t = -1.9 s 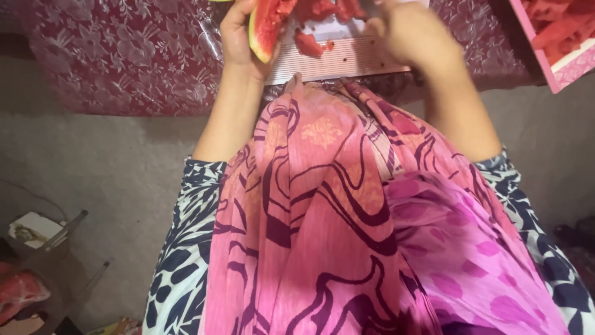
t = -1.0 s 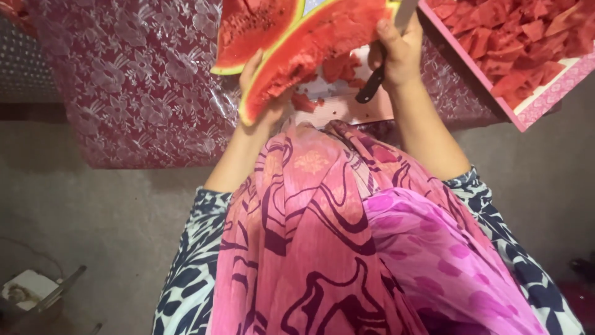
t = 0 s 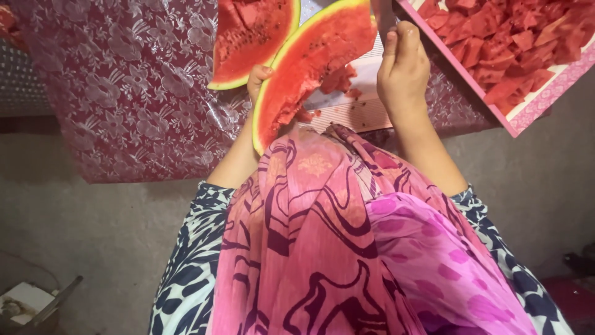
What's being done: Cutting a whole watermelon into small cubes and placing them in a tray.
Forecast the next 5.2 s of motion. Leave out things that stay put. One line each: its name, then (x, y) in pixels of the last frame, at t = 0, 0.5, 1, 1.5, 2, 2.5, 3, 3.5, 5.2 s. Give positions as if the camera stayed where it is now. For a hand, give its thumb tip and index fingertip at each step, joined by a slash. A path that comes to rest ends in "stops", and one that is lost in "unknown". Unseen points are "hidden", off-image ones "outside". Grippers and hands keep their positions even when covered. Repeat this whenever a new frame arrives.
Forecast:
long watermelon slice with dark green rind: (307, 63) (307, 60) (319, 62) (321, 65) (306, 76) (307, 75) (300, 71) (305, 84) (224, 75)
black-handled knife: (386, 23) (386, 25) (361, 48) (340, 67) (321, 84) (290, 75) (290, 104) (363, 101) (361, 104)
left hand: (267, 71)/(304, 56) (267, 67)/(307, 56) (285, 58)/(323, 42) (294, 55)/(331, 43) (292, 51)/(333, 35) (294, 49)/(326, 44) (274, 52)/(296, 43) (281, 68)/(286, 47) (328, 91)/(318, 62)
right hand: (394, 31)/(397, 26) (391, 27)/(395, 20) (366, 55)/(369, 44) (352, 64)/(348, 62) (329, 76)/(329, 85) (299, 107)/(326, 108) (299, 108)/(307, 121) (350, 69)/(347, 55) (326, 63)/(332, 68)

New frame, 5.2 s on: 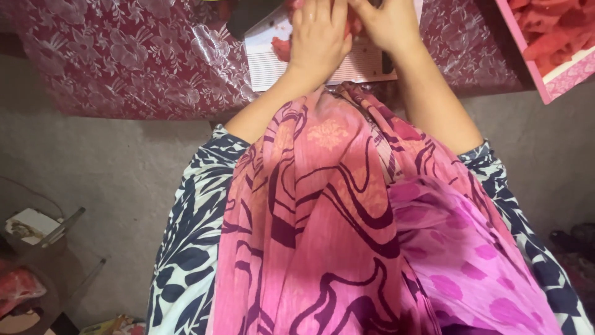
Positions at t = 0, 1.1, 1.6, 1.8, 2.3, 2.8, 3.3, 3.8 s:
black-handled knife: (385, 51) hidden (390, 8) (384, 11) (379, 11) (373, 10) (368, 10) (367, 30)
left hand: (348, 31)/outside (307, 41)/(313, 26) (332, 41)/(340, 30) (337, 35)/(347, 21) (336, 30)/(351, 12) unknown

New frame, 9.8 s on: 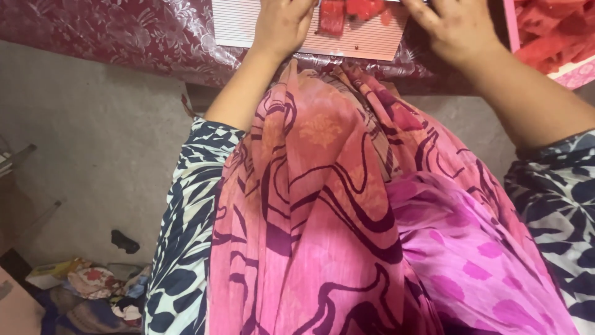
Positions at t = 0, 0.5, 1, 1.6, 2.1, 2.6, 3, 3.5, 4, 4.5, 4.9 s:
black-handled knife: (409, 3) (413, 3) (416, 3) outside stops
first handful of watermelon cubes: (349, 11) (349, 11) (349, 11) outside outside outside outside outside outside outside hidden
right hand: (436, 21)/(413, 9) (469, 7)/outside (406, 20)/outside (337, 27)/outside outside outside outside outside outside outside outside

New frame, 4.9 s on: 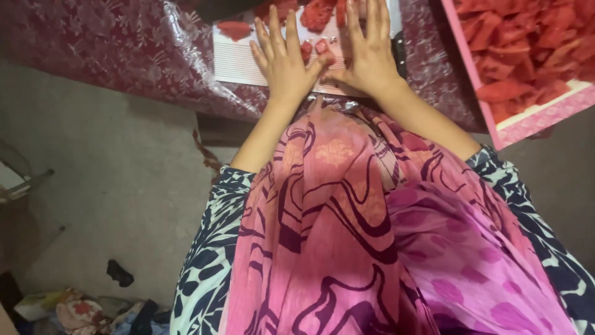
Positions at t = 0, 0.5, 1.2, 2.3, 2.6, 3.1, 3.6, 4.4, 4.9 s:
second handful of watermelon cubes: (318, 23) (325, 45) (325, 47) (316, 42) (316, 33) outside outside outside (448, 25)
left hand: (328, 52)/(290, 10) (329, 55)/(297, 22) (323, 38)/(309, 25) (300, 33)/(306, 24) (294, 21)/(307, 15) outside outside outside (341, 31)/outside

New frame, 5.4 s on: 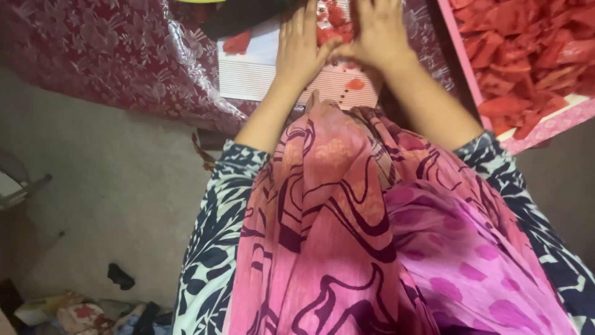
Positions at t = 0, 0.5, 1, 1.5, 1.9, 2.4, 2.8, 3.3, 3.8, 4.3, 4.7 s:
third handful of watermelon cubes: (333, 26) (331, 25) (338, 22) (331, 16) (327, 15) (339, 14) (333, 12) outside outside outside outside
left hand: (341, 40)/outside (345, 36)/outside (335, 34)/outside (328, 11)/outside (303, 6)/outside outside outside outside (309, 48)/outside (316, 15)/outside (327, 6)/outside

